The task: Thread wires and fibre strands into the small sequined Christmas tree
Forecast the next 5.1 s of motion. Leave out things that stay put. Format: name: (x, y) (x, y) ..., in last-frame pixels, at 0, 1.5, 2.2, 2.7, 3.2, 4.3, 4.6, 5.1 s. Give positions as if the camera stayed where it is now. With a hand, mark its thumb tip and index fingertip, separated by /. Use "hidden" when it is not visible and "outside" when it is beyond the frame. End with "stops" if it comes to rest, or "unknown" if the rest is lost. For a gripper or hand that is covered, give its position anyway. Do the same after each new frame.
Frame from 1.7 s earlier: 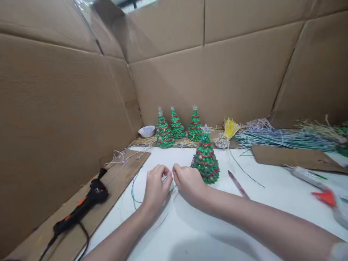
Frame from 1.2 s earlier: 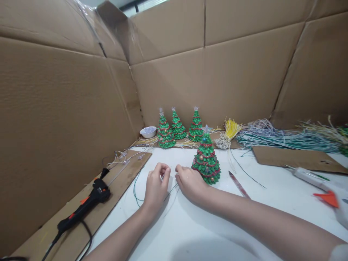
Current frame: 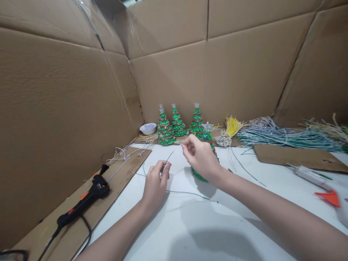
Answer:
green and white wire pair: (171, 154) (200, 132) (194, 153) (189, 137) (202, 131) (195, 154) (197, 153) (200, 158)
left hand: (169, 166)/(171, 170) (163, 166)/(166, 166) (166, 167)/(167, 168) (182, 147)/(182, 148) (189, 162)/(193, 163) (191, 169)/(195, 172) (192, 171)/(196, 179) (199, 178)/(206, 183)
right hand: (184, 147)/(184, 149) (226, 112)/(223, 98) (214, 129)/(207, 130) (201, 139)/(186, 140) (216, 118)/(206, 126) (209, 148)/(214, 157) (209, 147)/(217, 156) (207, 152)/(214, 160)

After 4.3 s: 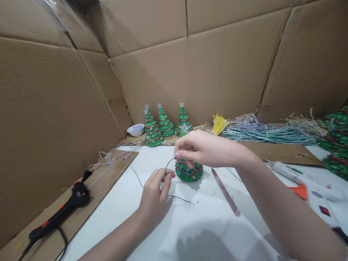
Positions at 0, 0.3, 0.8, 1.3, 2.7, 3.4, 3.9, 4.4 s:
green and white wire pair: (171, 160) (173, 159) (176, 164) (179, 167) (175, 153) (180, 158) (187, 156) (178, 151)
left hand: (170, 175)/(174, 178) (169, 177)/(174, 184) (177, 183)/(185, 188) (175, 178)/(181, 184) (179, 184)/(172, 192) (172, 180)/(174, 187) (177, 183)/(179, 190) (175, 178)/(176, 183)
right hand: (180, 156)/(185, 165) (182, 154)/(189, 163) (180, 159)/(187, 167) (187, 166)/(190, 169) (177, 148)/(179, 151) (180, 149)/(185, 152) (184, 135)/(194, 127) (180, 152)/(193, 144)

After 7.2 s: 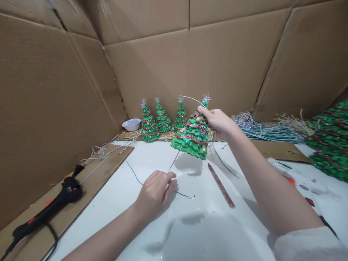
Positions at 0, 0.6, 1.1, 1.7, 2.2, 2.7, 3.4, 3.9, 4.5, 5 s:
small sequined Christmas tree: (195, 133) (189, 141) (182, 150) stops
green and white wire pair: (194, 100) (175, 126) (168, 140) (190, 132) (194, 128) (198, 135) (170, 150) (174, 148) (178, 150) (181, 153)
left hand: (172, 182)/(177, 181) (158, 160)/(157, 160) (151, 157)/(151, 157) (150, 155)/(149, 156) (151, 156)/(150, 152) (148, 154)/(145, 150) (160, 171)/(168, 175) (161, 171)/(167, 174) (162, 170)/(167, 172) (164, 171)/(169, 173)
right hand: (196, 108)/(207, 119) (183, 124)/(199, 127) (175, 139)/(191, 137) (191, 143)/(197, 136) (204, 126)/(208, 136) (206, 125)/(202, 130) (177, 144)/(174, 145) (173, 132)/(172, 138) (179, 135)/(172, 130) (173, 127)/(181, 139)

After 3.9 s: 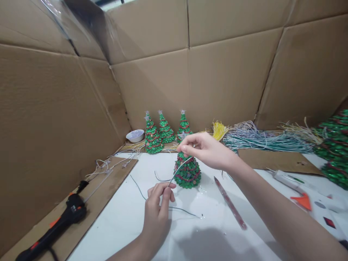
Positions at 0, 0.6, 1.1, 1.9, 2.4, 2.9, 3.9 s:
green and white wire pair: (182, 164) (185, 165) (188, 169) (187, 168) (183, 176) (185, 178) (187, 182)
left hand: (169, 188)/(175, 191) (170, 187)/(175, 188) (172, 189)/(176, 190) (175, 189)/(177, 187) (174, 186)/(178, 192) (175, 184)/(176, 188) (184, 197)/(189, 200)
right hand: (180, 149)/(180, 155) (186, 152)/(179, 146) (180, 145)/(188, 156) (187, 180)/(197, 184) (189, 171)/(196, 179) (190, 179)/(194, 187) (194, 180)/(197, 185)

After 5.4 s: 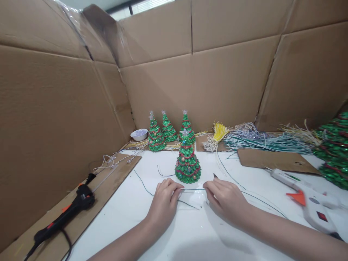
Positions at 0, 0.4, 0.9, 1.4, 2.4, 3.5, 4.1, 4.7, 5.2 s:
green and white wire pair: (197, 189) (197, 187) (198, 186) (198, 189) (199, 191) (198, 195) (196, 197) (196, 196) (198, 193)
left hand: (180, 188)/(186, 191) (179, 186)/(184, 190) (179, 184)/(184, 187) (179, 186)/(184, 189) (185, 192)/(188, 196) (187, 197)/(192, 202) (187, 198)/(192, 203) (188, 197)/(190, 204) (188, 196)/(191, 201)
right hand: (209, 187)/(207, 194) (209, 188)/(206, 192) (211, 186)/(205, 189) (209, 188)/(205, 191) (205, 190)/(203, 191) (207, 196)/(198, 192) (206, 198)/(199, 197) (207, 199)/(198, 196) (209, 192)/(202, 193)

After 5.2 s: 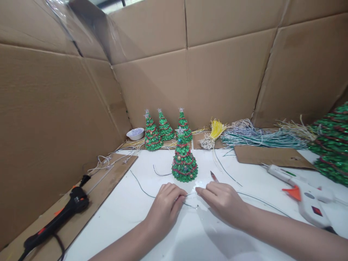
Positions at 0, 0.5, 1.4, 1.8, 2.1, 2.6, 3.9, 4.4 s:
left hand: (184, 196)/(187, 200) (181, 194)/(185, 200) (180, 198)/(185, 204) (175, 186)/(175, 181) (148, 141)/(143, 137) (149, 115)/(145, 116) (146, 116)/(144, 118) (135, 110)/(140, 112)

